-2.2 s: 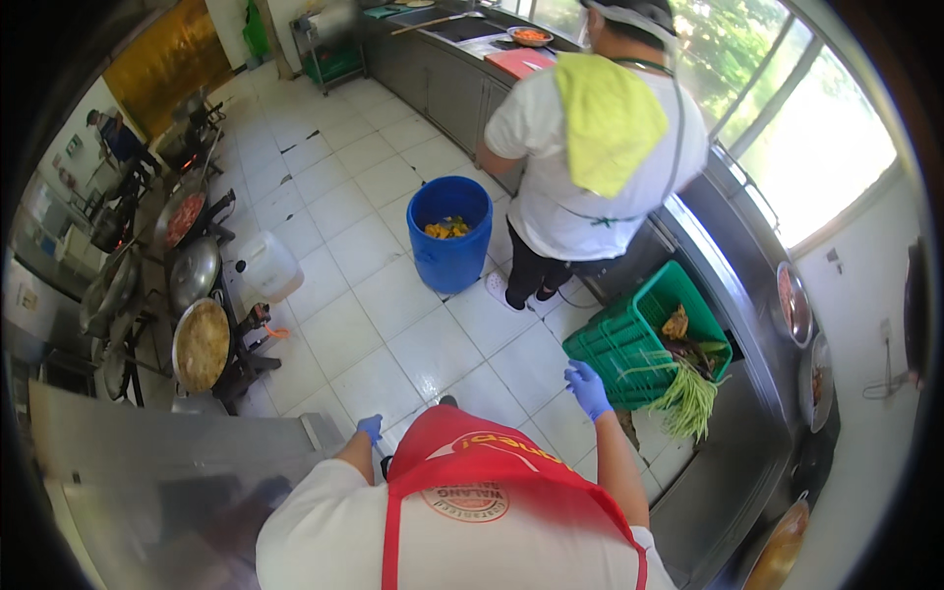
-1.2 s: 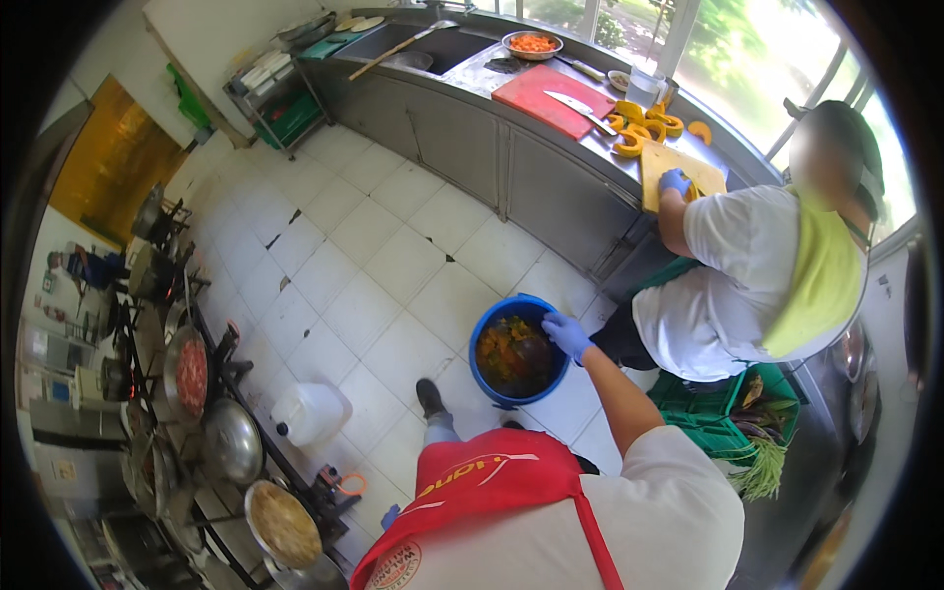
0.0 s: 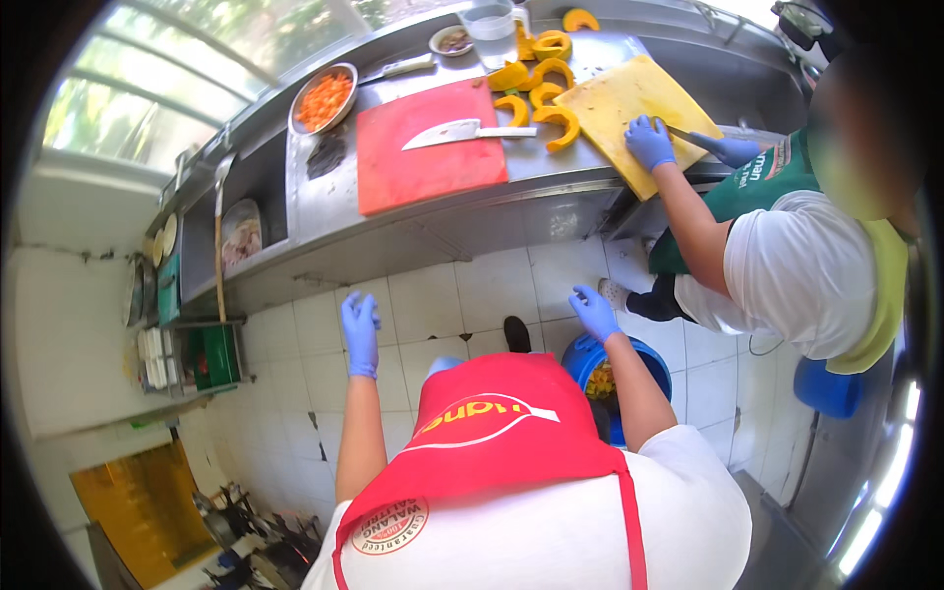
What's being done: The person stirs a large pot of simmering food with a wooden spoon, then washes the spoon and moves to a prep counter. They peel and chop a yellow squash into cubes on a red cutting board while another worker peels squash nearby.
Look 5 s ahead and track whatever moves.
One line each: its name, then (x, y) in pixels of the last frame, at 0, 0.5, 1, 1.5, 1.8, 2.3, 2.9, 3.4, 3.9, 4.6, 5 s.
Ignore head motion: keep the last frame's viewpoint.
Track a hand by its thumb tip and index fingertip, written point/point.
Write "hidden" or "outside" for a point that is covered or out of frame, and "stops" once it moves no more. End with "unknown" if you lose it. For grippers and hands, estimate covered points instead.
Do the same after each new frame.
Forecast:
blue plastic waste bin: (614, 381) (608, 357) (598, 285) stops
large chef's knife: (466, 133) (459, 127) (456, 129) (453, 130) (457, 133) (428, 134) (426, 138) (412, 144) (455, 128) (416, 143) (420, 145)
yellow squash slice: (515, 108) (515, 108) (523, 122) (406, 128) (405, 162) (429, 142) (425, 142) (429, 139) (419, 158) stops
left hand: (370, 298)/(363, 294) (485, 118)/(486, 126) (523, 112)/(532, 111) (398, 137)/(389, 129) (400, 169)/(388, 165) (419, 144)/(416, 143) (416, 143)/(413, 143) (421, 145)/(413, 143) (404, 162)/(399, 156) (411, 157)/(408, 155) (414, 158)/(411, 156)
right hand: (572, 300)/(577, 290) (619, 313)/(628, 310) (581, 239)/(590, 228) (493, 146)/(483, 126) (492, 148)/(487, 135) (456, 158)/(460, 149) (459, 154)/(460, 147) (434, 164)/(435, 155) (483, 151)/(484, 145) (449, 160)/(451, 153) (452, 158)/(453, 152)

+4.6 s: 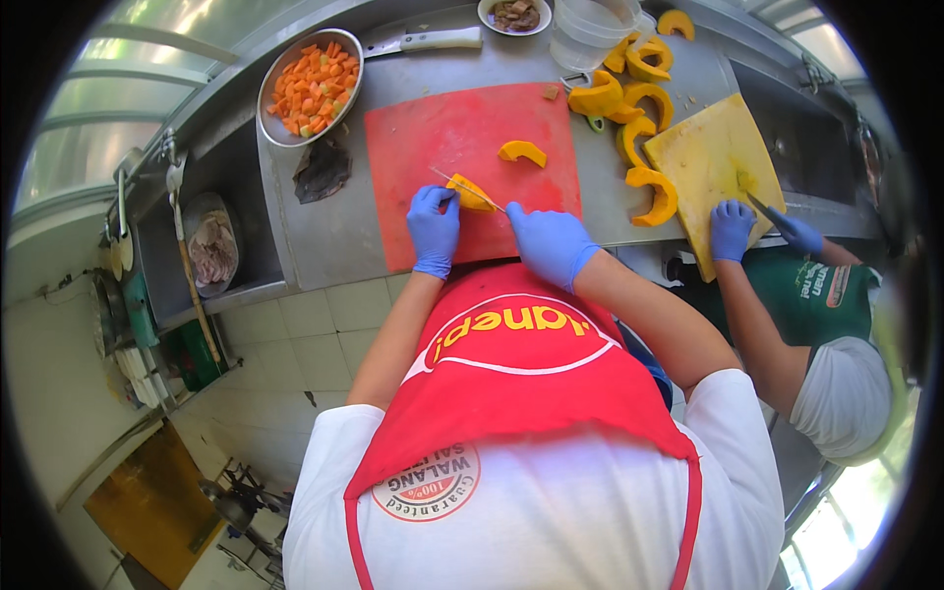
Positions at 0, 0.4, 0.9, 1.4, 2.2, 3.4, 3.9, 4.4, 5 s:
large chef's knife: (472, 192) (479, 197) (486, 197) (492, 198) (499, 190) (452, 174) (490, 198) (494, 205) (490, 209)
yellow squash slice: (469, 193) (475, 196) (478, 197) (480, 200) (486, 191) (475, 202) stops
left hand: (456, 198)/(451, 194) (461, 201)/(457, 198) (465, 200)/(461, 194) (469, 198)/(466, 194) (482, 199)/(474, 198) (466, 204)/(462, 199) (473, 212)/(466, 206) stops
right hand: (525, 234)/(524, 220) (532, 237)/(530, 224) (538, 236)/(537, 223) (543, 237)/(540, 223) (550, 238)/(551, 227) (493, 214)/(494, 199) (535, 243)/(534, 231) (544, 249)/(544, 238) (539, 246)/(539, 236)

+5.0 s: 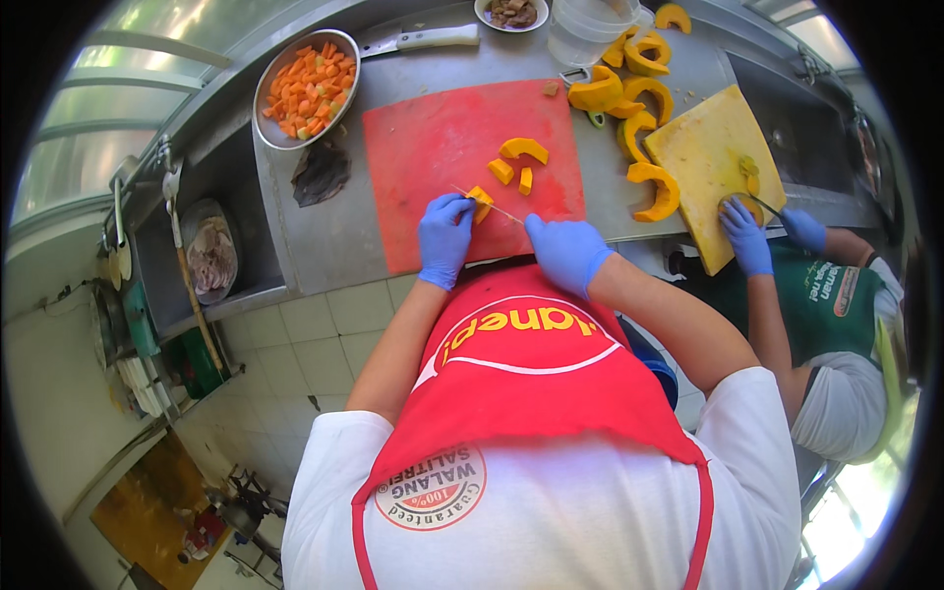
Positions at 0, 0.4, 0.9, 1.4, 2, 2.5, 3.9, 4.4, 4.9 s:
large chef's knife: (493, 206) (460, 176) (493, 206) (493, 206) (458, 195) (495, 237) (476, 175) (490, 196) (462, 167)
yellow squash slice: (479, 204) (477, 204) (479, 202) (484, 201) (485, 193) (528, 153) (495, 184) (487, 194) (479, 202)
left hand: (470, 209)/(469, 203) (468, 211)/(465, 206) (473, 214)/(468, 210) (473, 211)/(468, 211) (473, 207)/(468, 208) (524, 152)/(523, 137) (482, 196)/(479, 192) (479, 202)/(475, 200) (472, 201)/(467, 197)
right hand: (542, 243)/(542, 233) (506, 220)/(507, 205) (547, 248)/(546, 235) (548, 250)/(546, 239) (506, 235)/(507, 220) (531, 252)/(529, 242) (521, 216)/(521, 206) (542, 238)/(544, 228) (503, 207)/(507, 190)

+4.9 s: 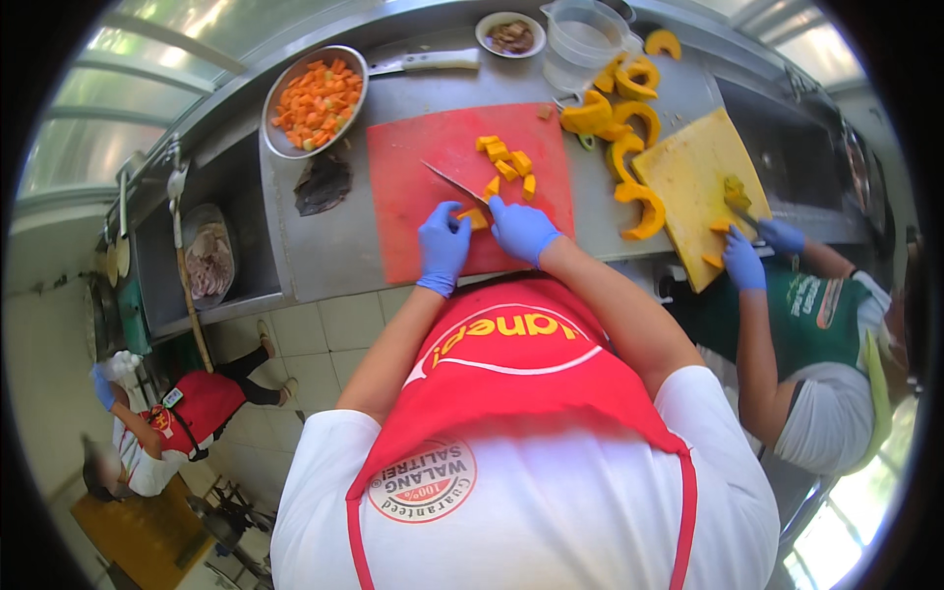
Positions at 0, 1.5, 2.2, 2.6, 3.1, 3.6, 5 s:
large chef's knife: (459, 186) (489, 162) (627, 266) (647, 283) (557, 230) (530, 238) (580, 224)
yellow squash slice: (474, 218) (485, 176) (454, 172) (454, 172) (454, 172) (454, 172) (431, 150)
yellow squash slice: (586, 115) (586, 115) (586, 115) (590, 106) (509, 226) (515, 221) (515, 219)
left hand: (467, 219)/(462, 215) (497, 204)/(489, 146) (569, 151)/(554, 109) (596, 130)/(583, 104) (507, 244)/(496, 223) (512, 247)/(506, 241) (454, 166)/(451, 145)
right hand: (497, 225)/(501, 210) (501, 198)/(506, 189) (623, 309)/(627, 303) (636, 325)/(641, 320) (583, 282)/(588, 268) (575, 291)/(578, 274) (592, 270)/(594, 253)

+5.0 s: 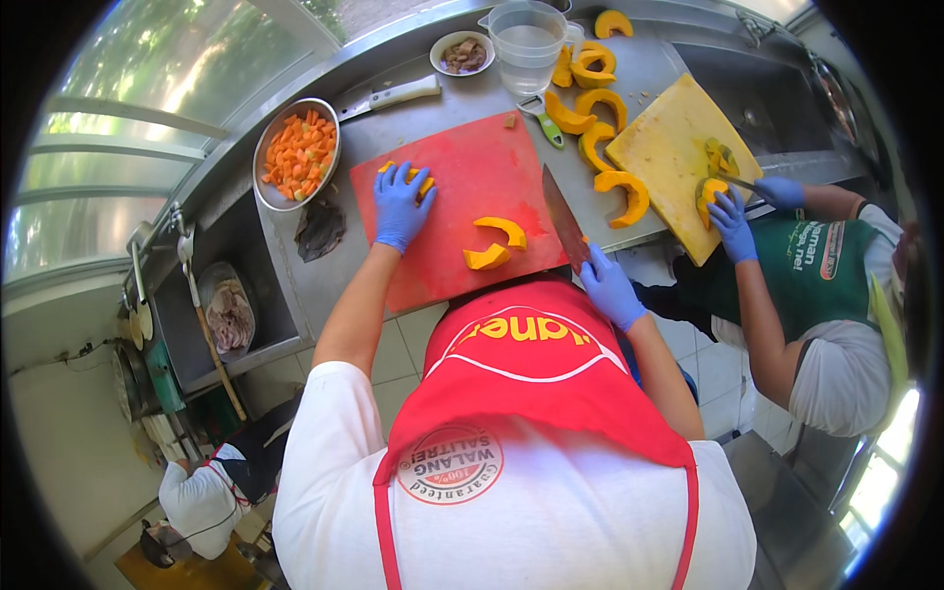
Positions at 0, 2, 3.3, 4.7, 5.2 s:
large chef's knife: (565, 221) (505, 216) (492, 175) (472, 203) (474, 181)
yellow squash slice: (501, 230) (504, 225) (494, 211) (495, 207) (488, 217)
left hand: (434, 190)/(428, 171) (496, 219)/(487, 219) (486, 226)/(485, 215) (479, 221)/(475, 215) (477, 225)/(472, 221)
right hand: (585, 264)/(585, 248) (555, 261)/(554, 251) (529, 209)/(530, 196) (513, 242)/(518, 229) (506, 218)/(510, 207)

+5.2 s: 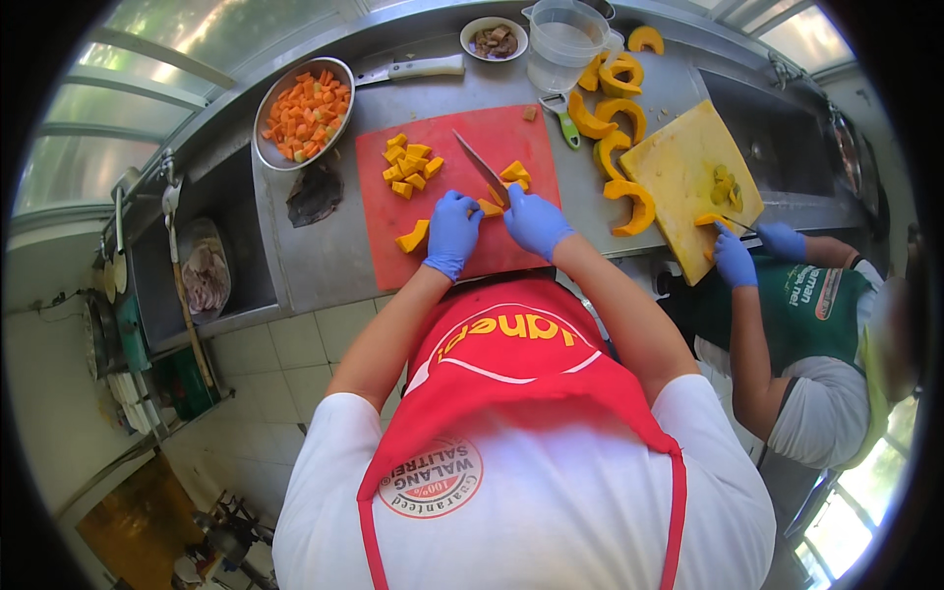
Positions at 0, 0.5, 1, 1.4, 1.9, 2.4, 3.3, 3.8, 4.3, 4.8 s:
large chef's knife: (484, 168) (472, 188) (601, 223) (597, 225) (554, 214) (518, 212) (509, 208) (537, 200) (521, 212) (510, 224)
yellow squash slice: (491, 206) (503, 188) (500, 154) (443, 131) stops
yellow squash half-slice: (413, 236) (413, 236) (413, 236) (430, 230) (450, 223) (489, 220) (503, 213) (500, 217) (514, 218) (511, 216)
left hand: (480, 213)/(474, 208) (489, 225)/(481, 211) (506, 173)/(516, 152) (463, 144)/(460, 116) (445, 242)/(440, 220) (476, 243)/(484, 229) (494, 231)/(499, 217) (489, 239)/(485, 223) (503, 247)/(502, 233) (500, 242)/(500, 236)
right hand: (511, 210)/(516, 200) (506, 227)/(510, 215) (607, 264)/(608, 250) (602, 267)/(603, 260) (575, 260)/(578, 251) (556, 258)/(559, 246) (551, 262)/(554, 248) (565, 258)/(570, 241) (553, 271)/(558, 256) (554, 279)/(559, 262)

